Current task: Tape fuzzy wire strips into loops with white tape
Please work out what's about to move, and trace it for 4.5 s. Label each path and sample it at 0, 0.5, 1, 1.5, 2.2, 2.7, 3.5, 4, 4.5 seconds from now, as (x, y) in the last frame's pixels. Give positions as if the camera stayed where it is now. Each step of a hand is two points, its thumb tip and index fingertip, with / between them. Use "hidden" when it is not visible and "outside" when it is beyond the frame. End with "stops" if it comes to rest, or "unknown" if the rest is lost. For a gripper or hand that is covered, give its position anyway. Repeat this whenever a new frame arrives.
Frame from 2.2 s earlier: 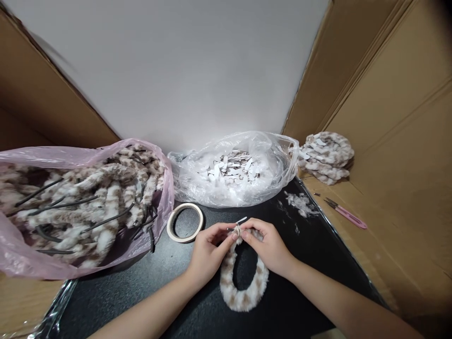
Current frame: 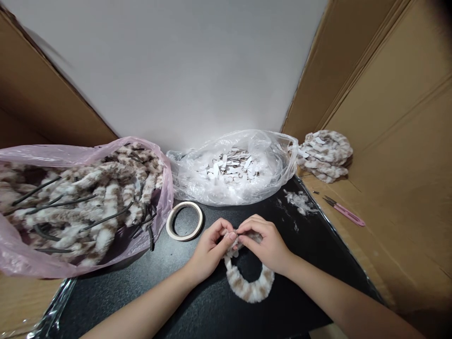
fuzzy white and brown wire loop: (249, 268) (254, 266) (250, 261) (248, 263) (245, 273) (246, 269) (248, 255) (248, 255) (248, 251)
pink thread snips: (345, 212) (345, 212) (345, 212) (345, 212) (345, 212) (345, 212) (340, 209) (294, 215) (257, 221)
left hand: (237, 233)/(232, 237) (242, 238)/(241, 240) (232, 229)/(234, 241) (238, 235)/(239, 256) (239, 235)/(241, 244) (240, 236)/(236, 230) (235, 226)/(232, 233) stops
right hand: (239, 236)/(237, 237) (243, 230)/(242, 232) (243, 236)/(241, 236) (246, 235)/(242, 236) (243, 234)/(241, 233) (249, 220)/(247, 222) (345, 209)/(341, 210) (282, 226)/(280, 213) (257, 222)/(253, 223)

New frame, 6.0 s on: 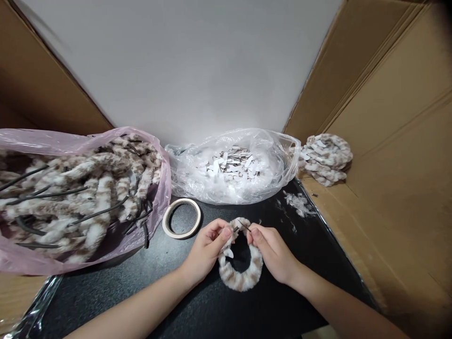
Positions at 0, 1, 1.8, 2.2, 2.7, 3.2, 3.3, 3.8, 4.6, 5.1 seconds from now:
pink thread snips: (247, 230) (241, 235) (238, 236) (238, 235) (239, 235) (238, 235) (238, 236) (238, 234) (238, 234) (246, 229)
right hand: (252, 227)/(252, 247) (242, 238)/(253, 253) (239, 242)/(249, 252) (239, 241)/(249, 253) (240, 239)/(249, 252) (238, 240)/(247, 251) (238, 240)/(247, 251) (239, 239)/(247, 250) (238, 240)/(247, 250) (246, 234)/(256, 247)

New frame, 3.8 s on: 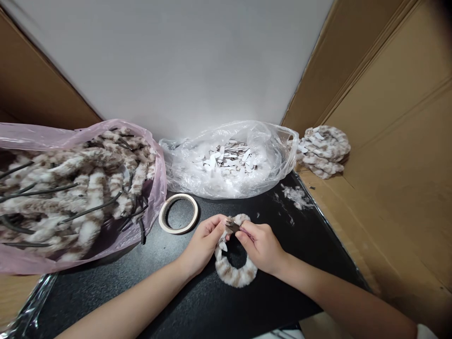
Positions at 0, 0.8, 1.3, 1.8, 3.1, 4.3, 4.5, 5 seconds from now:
fuzzy white and brown wire loop: (236, 253) (236, 253) (236, 250) (236, 250) (238, 261) (238, 256) (236, 256) (231, 273)
pink thread snips: (235, 228) (235, 228) (243, 222) (287, 187) (339, 210) stops
left hand: (231, 221)/(229, 232) (230, 221)/(229, 231) (227, 216)/(226, 228) (225, 215)/(223, 229) (233, 226)/(240, 237) (231, 236)/(241, 246) (235, 241)/(242, 248) (234, 261)/(220, 274)
right hand: (237, 233)/(245, 243) (236, 234)/(244, 244) (244, 227)/(254, 240) (286, 194)/(289, 192) (234, 225)/(232, 229) (236, 233)/(243, 231) (238, 229)/(245, 230) (231, 224)/(240, 231)

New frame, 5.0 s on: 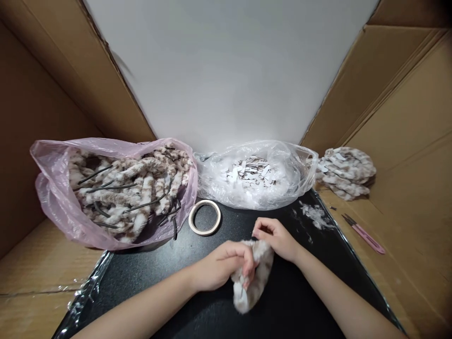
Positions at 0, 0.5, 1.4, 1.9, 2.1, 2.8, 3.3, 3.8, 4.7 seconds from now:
fuzzy white and brown wire loop: (253, 274) (155, 236) (226, 215) (234, 209) (235, 210) (233, 227) (229, 223) (228, 224) (214, 218)
roll of white tape: (204, 218) (204, 216) (231, 240) (231, 235) (233, 234) (238, 244) (227, 235) (227, 236) (223, 231)
left hand: (255, 263)/(243, 273) (130, 264)/(137, 273) (209, 229)/(217, 239) (211, 216)/(214, 235) (212, 218)/(215, 239) (235, 255)/(226, 264) (236, 253)/(235, 250) (235, 251)/(233, 250) (234, 252)/(212, 256)
right hand: (251, 231)/(259, 239) (206, 231)/(206, 231) (257, 246)/(243, 242) (253, 252)/(241, 220) (257, 239)/(247, 217) (249, 242)/(246, 234) (243, 241)/(248, 239) (243, 239)/(249, 240) (273, 262)/(282, 271)

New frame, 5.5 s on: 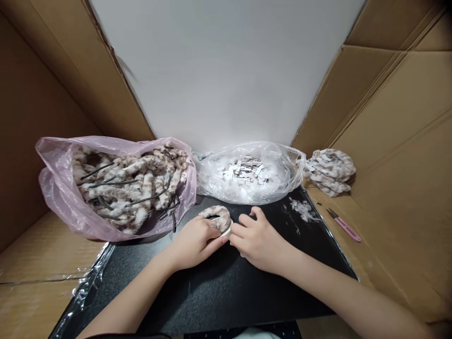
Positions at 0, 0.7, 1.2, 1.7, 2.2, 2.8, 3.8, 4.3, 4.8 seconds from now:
fuzzy white and brown wire loop: (215, 219) (194, 216) (188, 216) (227, 225) (233, 237) (238, 236) stops
roll of white tape: (220, 228) (204, 219) (208, 216) (205, 219) stops
strip of white tape: (257, 249) (269, 255) (248, 220) (266, 222) hidden hidden (264, 253) (262, 252) (261, 257)
left hand: (227, 239)/(214, 251) (215, 229)/(202, 239) (218, 225)/(208, 231) (226, 219)/(229, 222) (242, 230)/(252, 224) (250, 238)/(260, 233) (250, 231)/(241, 231) (250, 233)/(247, 236) (253, 247)/(252, 240)
right hand: (236, 241)/(237, 244) (272, 244)/(273, 243) (269, 219)/(259, 215) (267, 213)/(268, 211) (253, 246)/(249, 218) (250, 239)/(252, 243) (249, 237)/(248, 225) (250, 235)/(249, 223) (246, 242)/(250, 225)

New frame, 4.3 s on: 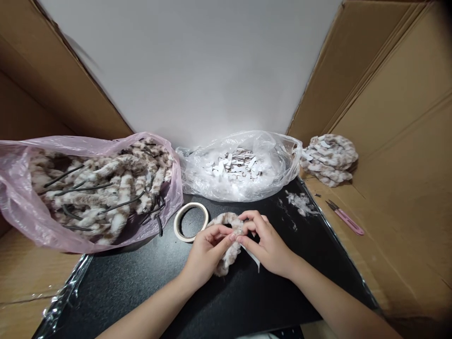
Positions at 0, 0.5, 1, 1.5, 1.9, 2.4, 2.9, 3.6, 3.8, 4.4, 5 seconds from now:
fuzzy white and brown wire loop: (226, 240) (230, 240) (235, 245) (239, 249) (235, 247) (232, 240) (232, 236) (231, 235) (231, 234) (229, 234) (223, 241)
strip of white tape: (253, 256) (251, 262) (247, 271) (248, 255) (244, 249) (240, 242) (236, 235) (243, 235) (245, 237) (238, 257) (236, 260)
left hand: (239, 236)/(237, 238) (242, 251)/(241, 243) (243, 258)/(248, 260) (242, 268)/(256, 265) (244, 268)/(254, 264) (241, 256)/(249, 257) (247, 253)/(247, 259) (245, 252)/(245, 258) (244, 254)/(247, 258) (235, 243)/(232, 243) (229, 250)/(238, 264)
right hand: (240, 237)/(238, 224) (236, 245)/(240, 225) (246, 230)/(237, 240) (240, 248)/(239, 240) (242, 253)/(245, 229) (241, 239)/(249, 220) (243, 243)/(247, 225) (241, 240)/(247, 219) (244, 236)/(253, 218) (246, 261)/(246, 265) (247, 260)/(245, 265)

